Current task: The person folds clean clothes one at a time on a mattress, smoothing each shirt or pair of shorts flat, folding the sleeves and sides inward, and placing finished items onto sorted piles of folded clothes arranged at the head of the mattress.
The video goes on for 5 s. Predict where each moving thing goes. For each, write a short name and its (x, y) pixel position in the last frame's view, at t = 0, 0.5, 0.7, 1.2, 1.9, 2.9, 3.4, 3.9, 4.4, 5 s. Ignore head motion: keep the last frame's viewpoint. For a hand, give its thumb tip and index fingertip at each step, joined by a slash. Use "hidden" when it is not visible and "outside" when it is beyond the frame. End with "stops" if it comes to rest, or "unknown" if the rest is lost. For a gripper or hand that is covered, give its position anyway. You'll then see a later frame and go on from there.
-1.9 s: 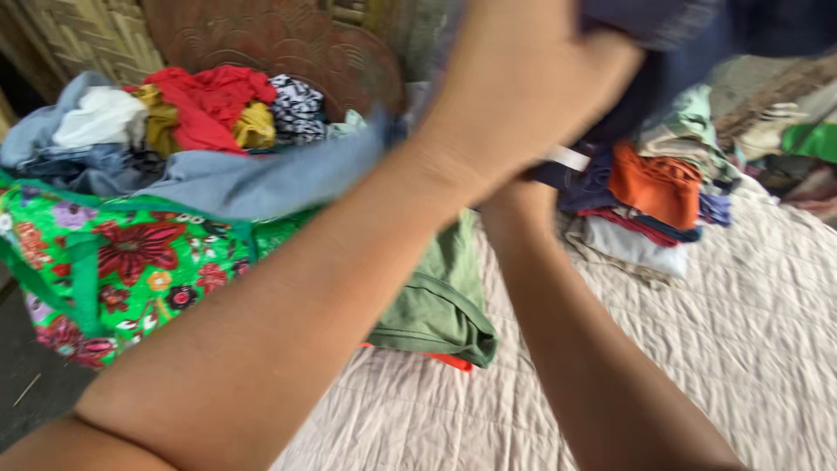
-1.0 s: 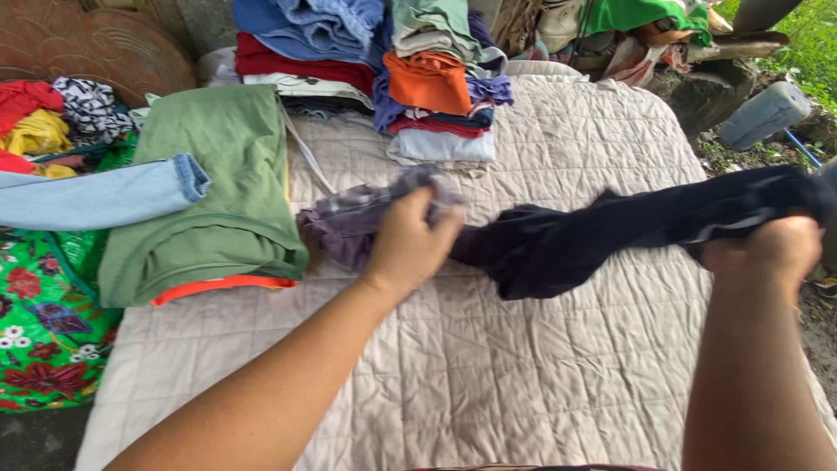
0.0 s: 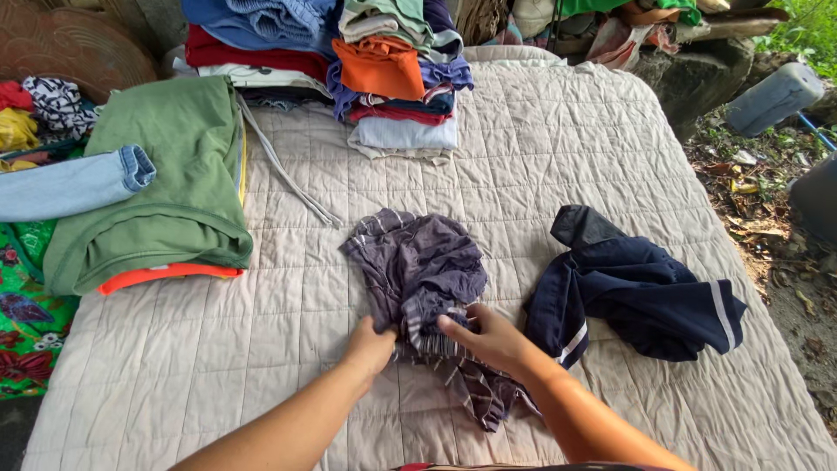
purple shorts with striped trim: (421, 281) (432, 240) (422, 292) (427, 291) (396, 261) (397, 268) (441, 285) (408, 286) (402, 288) (357, 281)
left hand: (398, 328)/(383, 319) (288, 200)/(313, 197) (319, 326)/(316, 326) (368, 268)/(366, 271) (320, 326)/(310, 315) (319, 287)/(274, 281) (366, 309)/(353, 280) (372, 289)/(373, 294) (396, 295)/(363, 296) (251, 216)/(335, 230)
right hand: (444, 323)/(461, 330) (586, 197)/(541, 199) (542, 222)/(515, 245) (502, 252)/(500, 250) (483, 305)/(480, 313) (471, 284)/(478, 292) (519, 263)/(521, 258) (385, 276)/(410, 282) (420, 280)/(416, 303) (381, 266)/(360, 247)

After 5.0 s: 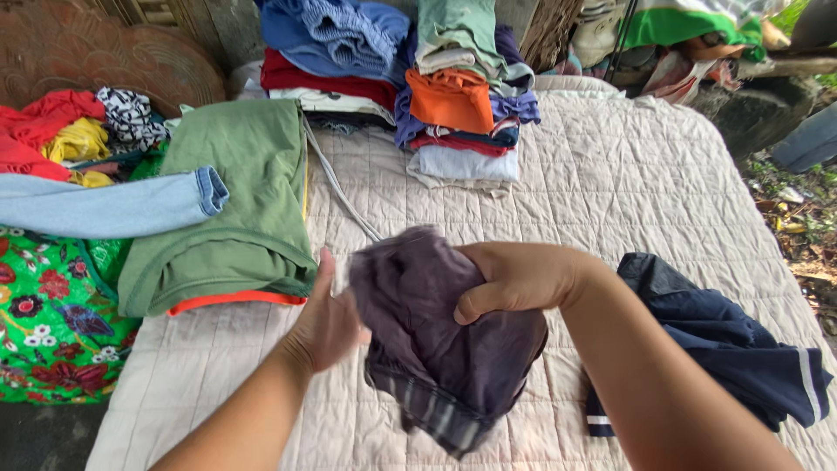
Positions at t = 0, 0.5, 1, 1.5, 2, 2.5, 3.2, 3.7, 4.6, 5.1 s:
purple shorts with striped trim: (445, 338) (364, 253) outside (344, 36) (332, 18) stops
navy shorts with white stripes: (713, 347) (713, 347) (713, 347) (713, 347) (713, 347) (680, 330) (386, 161) (423, 195) (380, 206) (376, 219)
left hand: (324, 251)/(397, 264) (310, 223)/(331, 210) outside (341, 51)/(337, 32) (370, 152)/(350, 100) (405, 278)/(391, 242) (415, 108)/(433, 96) (416, 121)/(433, 86) (412, 57)/(409, 44) (419, 70)/outside
right hand: (462, 318)/(434, 292) (433, 272)/(427, 264) outside (353, 52)/(363, 22) (471, 184)/(516, 138) (606, 275)/(610, 280) (519, 209)/(497, 158) (531, 97)/(486, 119) (455, 197)/(427, 224) (440, 212)/(391, 222)

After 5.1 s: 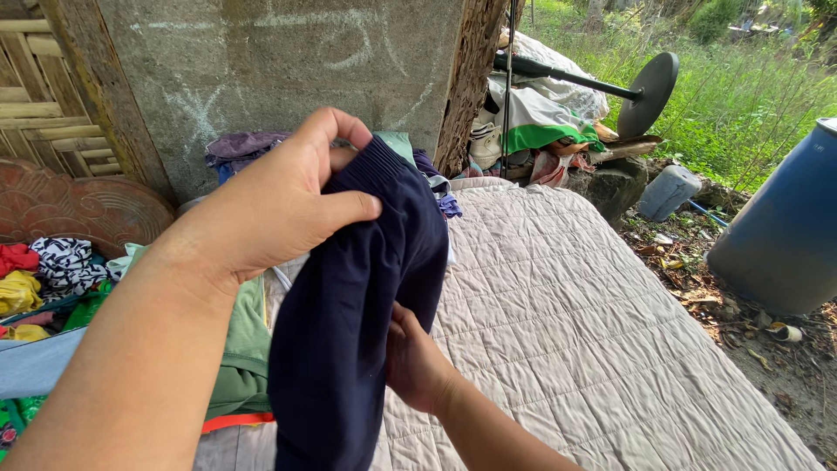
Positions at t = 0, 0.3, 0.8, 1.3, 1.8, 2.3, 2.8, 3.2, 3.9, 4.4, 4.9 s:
navy shorts with white stripes: (353, 307) (333, 302) (333, 289) (328, 304) (388, 291) (432, 235) (412, 368) (400, 393) (395, 381) (393, 394) (436, 422)
left hand: (376, 205)/(376, 147) (345, 168)/(355, 115) (297, 152)/(312, 107) (290, 154)/(308, 114) (314, 222)/(319, 198) (328, 266)/(310, 246) (323, 399)/(309, 399) (303, 425)/(289, 419) (305, 375)/(298, 374) (293, 410)/(284, 422) (343, 445)/(345, 434)
right hand: (395, 299)/(352, 316) (365, 324)/(322, 355) (413, 293)/(365, 335) (426, 294)/(385, 313) (503, 277)/(501, 273) (554, 247)/(563, 243) (516, 380)/(515, 393) (502, 417)/(537, 410) (480, 327)/(496, 328) (459, 375)/(476, 383) (454, 380)/(462, 345)

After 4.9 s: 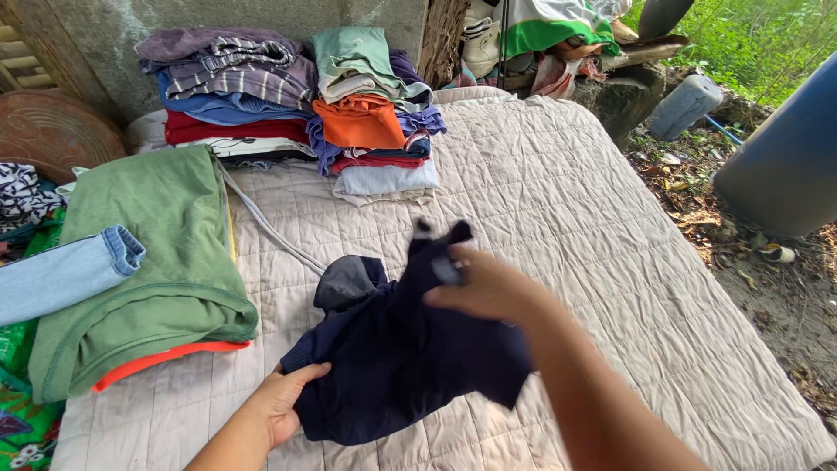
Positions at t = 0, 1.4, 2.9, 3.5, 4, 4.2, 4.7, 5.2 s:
navy shorts with white stripes: (405, 347) (381, 358) (278, 169) (228, 32) (246, 77) (208, 45) stops
left hand: (325, 363)/(329, 353) (334, 291)/(322, 288) (222, 159)/(247, 171) (186, 11)/outside (243, 64)/(229, 41) (234, 97)/(205, 60) (60, 208)/outside outside
right hand: (431, 305)/(443, 270) (400, 282)/(400, 260) (350, 176)/(338, 185) outside (259, 54)/(271, 42) (258, 80)/(275, 42) (90, 206)/(119, 150) outside/(23, 182)

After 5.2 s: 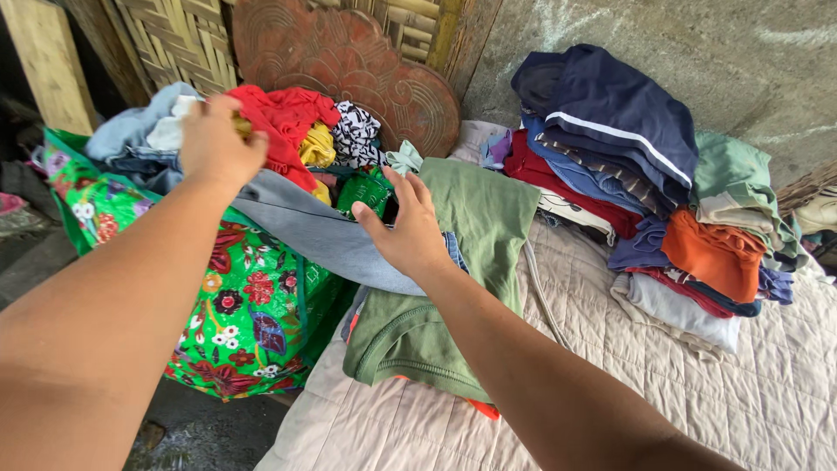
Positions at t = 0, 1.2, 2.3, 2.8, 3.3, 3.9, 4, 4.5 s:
red Mickey Mouse T-shirt: (281, 124) (663, 314) (589, 442) (592, 427) (700, 456) outside outside outside
left hand: (269, 141)/(226, 108) (680, 186)/(732, 218) (523, 470)/(506, 425) (519, 468)/(517, 456) outside/(753, 434) (765, 293)/(777, 302) (811, 289)/outside outside
right hand: (358, 210)/(391, 167) (823, 374)/(798, 347) outside outside outside outside outside outside

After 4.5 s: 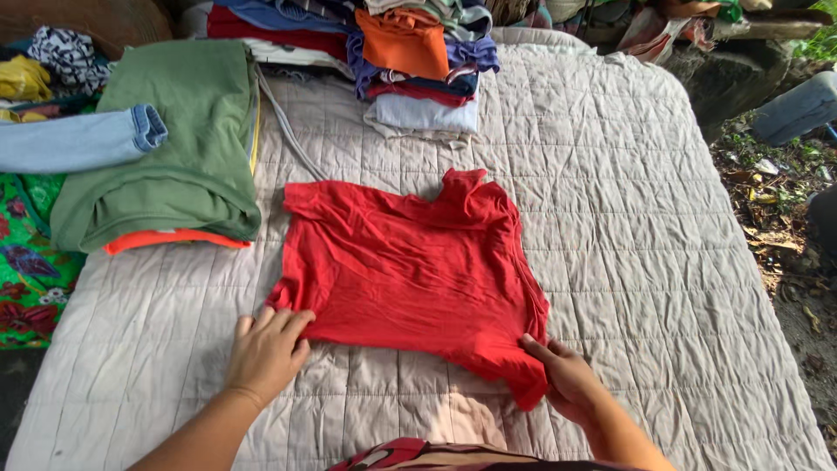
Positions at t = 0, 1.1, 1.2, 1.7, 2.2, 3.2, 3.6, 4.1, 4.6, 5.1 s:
red Mickey Mouse T-shirt: (412, 275) (419, 115) (430, 68) (397, 301) (394, 277) (392, 307) (397, 312) (399, 305) (396, 308) (398, 325)
left hand: (307, 337)/(311, 314) (225, 16)/(209, 16) outside (258, 335)/(256, 337) (275, 283)/(261, 259) (330, 341)/(329, 295) (322, 291)/(324, 251) (314, 255)/(307, 241) (284, 291)/(294, 273) (285, 316)/(268, 312)
right hand: (530, 336)/(518, 335) (655, 87)/(632, 101) (716, 49)/(685, 63) (559, 320)/(549, 345) (526, 279)/(523, 265) (498, 306)/(513, 277) (496, 280)/(530, 263) (510, 242)/(512, 241) (521, 232)/(518, 219) (509, 296)/(520, 285)

